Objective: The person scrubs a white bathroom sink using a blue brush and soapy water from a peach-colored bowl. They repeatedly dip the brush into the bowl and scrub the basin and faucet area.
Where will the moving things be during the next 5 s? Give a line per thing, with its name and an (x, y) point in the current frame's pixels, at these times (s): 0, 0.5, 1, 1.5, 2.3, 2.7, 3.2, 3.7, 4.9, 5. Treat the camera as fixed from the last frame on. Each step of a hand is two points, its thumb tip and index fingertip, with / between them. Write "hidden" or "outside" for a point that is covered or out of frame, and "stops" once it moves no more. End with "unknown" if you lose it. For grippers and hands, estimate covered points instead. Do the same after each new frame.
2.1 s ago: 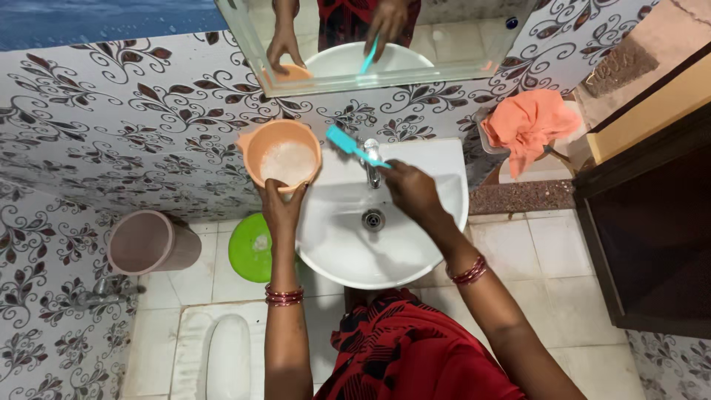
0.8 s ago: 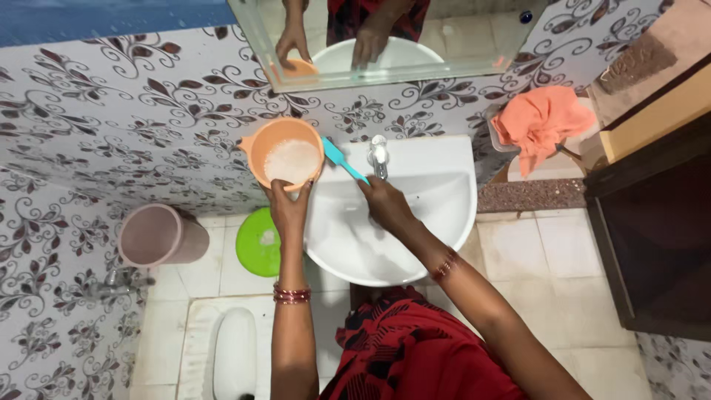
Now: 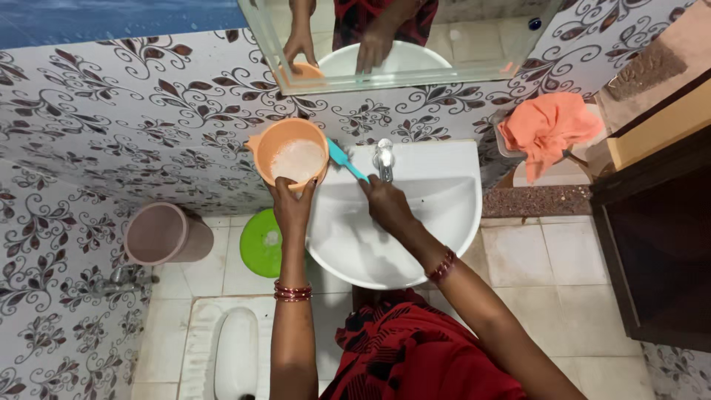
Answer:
turquoise scrub brush: (348, 164) (368, 200) (414, 200) (419, 198) (474, 164) (442, 167) (494, 207) (462, 199) stops
peach plastic mug-like bowl: (291, 153) (292, 151) (292, 151) (295, 151) (294, 150) (295, 151) (294, 151) (293, 154) (345, 144) (358, 140)
left hand: (313, 183)/(290, 183) (314, 182)/(290, 182) (313, 181)/(290, 180) (315, 182)/(292, 182) (315, 181)/(291, 180) (314, 181)/(291, 182) (315, 181)/(292, 180) (312, 183)/(289, 182) (357, 180)/(333, 173) (366, 179)/(342, 169)
right hand: (374, 198)/(361, 182) (402, 240)/(391, 223) (443, 237)/(436, 219) (456, 235)/(447, 218) (487, 206)/(487, 191) (462, 207)/(460, 199) (531, 251)/(519, 235) (488, 212)/(486, 215) (487, 207)/(487, 210) (492, 211)/(492, 209)

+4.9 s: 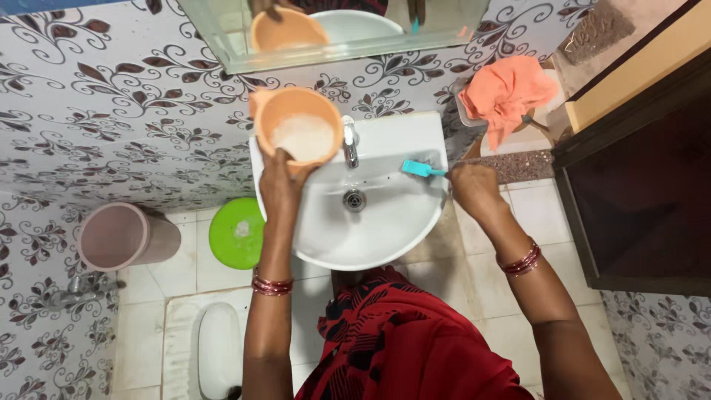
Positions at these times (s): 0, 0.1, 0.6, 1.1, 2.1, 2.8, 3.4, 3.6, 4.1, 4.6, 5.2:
turquoise scrub brush: (429, 171) (429, 170) (427, 170) (423, 171) (424, 172) (369, 235) (348, 238) (386, 221) (403, 213) (397, 196) (368, 209)
peach plastic mug-like bowl: (299, 127) (311, 120) (322, 117) (320, 117) (351, 123) (263, 132) (255, 135) stops
left hand: (316, 163)/(290, 158) (326, 161)/(299, 153) (348, 159)/(324, 137) (348, 154)/(329, 137) (381, 169)/(356, 148) (285, 171)/(258, 172) (274, 166)/(251, 169) (278, 170)/(253, 170) stops
right hand: (450, 178)/(451, 181) (455, 181)/(455, 179) (453, 175)/(449, 177) (444, 176)/(444, 179) (446, 178)/(445, 184) (406, 238)/(395, 234) (381, 249)/(369, 240) (405, 237)/(395, 228) (421, 228)/(408, 222) (412, 210)/(408, 211) (396, 223)/(385, 214)

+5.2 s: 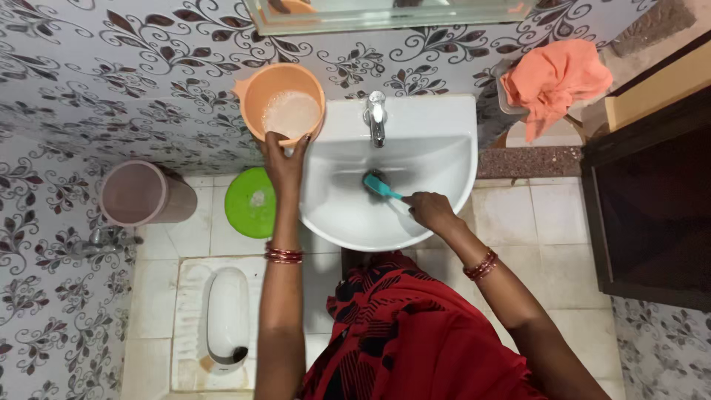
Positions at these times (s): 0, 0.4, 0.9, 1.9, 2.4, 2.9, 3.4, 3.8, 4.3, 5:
turquoise scrub brush: (388, 191) (401, 201) (417, 193) (415, 188) (403, 193) (405, 202) (401, 207) (394, 209) (408, 194) (417, 196)
left hand: (307, 138)/(282, 139) (312, 144)/(272, 121) (334, 156)/(307, 127) (403, 105)/(396, 82) (391, 104)/(389, 97) (385, 101)/(387, 98) (387, 103)/(389, 101) (395, 109)/(388, 100) (387, 103)/(391, 99) (374, 138)/(385, 127)
right hand: (415, 208)/(405, 198) (427, 215)/(417, 205) (440, 211)/(432, 200) (430, 211)/(424, 207) (424, 211)/(414, 205) (422, 215)/(417, 210) (425, 220)/(419, 215) (426, 224)/(416, 216) (432, 210)/(420, 204) (445, 218)/(435, 207)

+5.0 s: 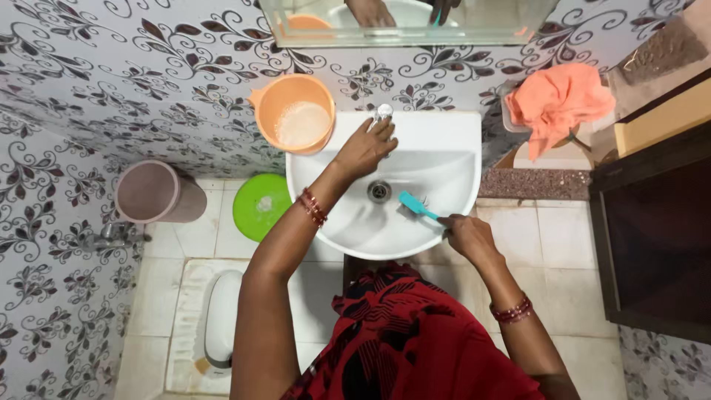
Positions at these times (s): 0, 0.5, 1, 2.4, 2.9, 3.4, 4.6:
turquoise scrub brush: (423, 210) (403, 187) (328, 121) (367, 133) (365, 160) (412, 185) (484, 142)
peach plastic mug-like bowl: (294, 112) (296, 117) (312, 115) (301, 115) (301, 115) (306, 114) (322, 116)
left hand: (383, 151)/(395, 141) (302, 159)/(280, 130) (318, 154)/(305, 143) (319, 147)/(298, 144) (318, 149)/(298, 146) (322, 146)/(304, 147) (339, 151)/(317, 149)
right hand: (450, 233)/(440, 222) (447, 223)/(441, 206) (364, 148)/(354, 136) (385, 178)/(378, 156) (395, 198)/(383, 181) (445, 220)/(438, 204) (481, 182)/(481, 173)

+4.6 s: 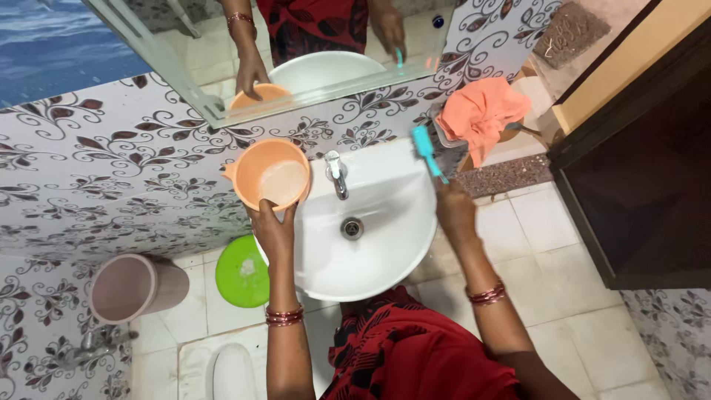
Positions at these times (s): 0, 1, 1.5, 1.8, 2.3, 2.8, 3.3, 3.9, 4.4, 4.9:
turquoise scrub brush: (429, 157) (422, 153) (426, 155) (355, 164) (366, 175) (364, 175) (363, 172) (370, 166) (395, 172) (383, 187)
right hand: (437, 194)/(435, 185) (432, 189)/(432, 184) (440, 190)/(438, 181) (386, 197)/(378, 184) (395, 197)/(387, 186) (397, 198)/(388, 187) (394, 192)/(395, 190) (388, 196)/(388, 194) (415, 203)/(419, 205) (410, 224)/(410, 225)

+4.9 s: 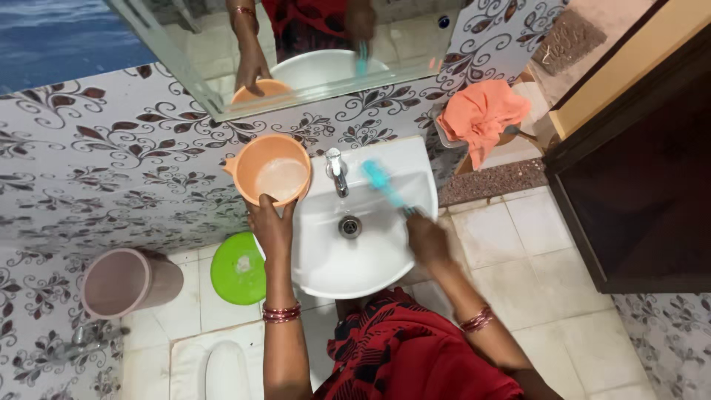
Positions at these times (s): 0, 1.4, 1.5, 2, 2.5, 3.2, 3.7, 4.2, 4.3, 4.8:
turquoise scrub brush: (384, 187) (372, 178) (361, 174) (359, 163) (363, 172) (429, 157) (429, 157) (438, 161) (425, 170) (394, 185)
right hand: (411, 224)/(410, 224) (396, 204)/(394, 203) (388, 207)/(380, 194) (386, 201)/(380, 189) (393, 204)/(387, 191) (439, 193)/(437, 182) (438, 195)/(438, 190) (449, 201)/(445, 192) (440, 210)/(438, 202) (419, 225)/(414, 212)

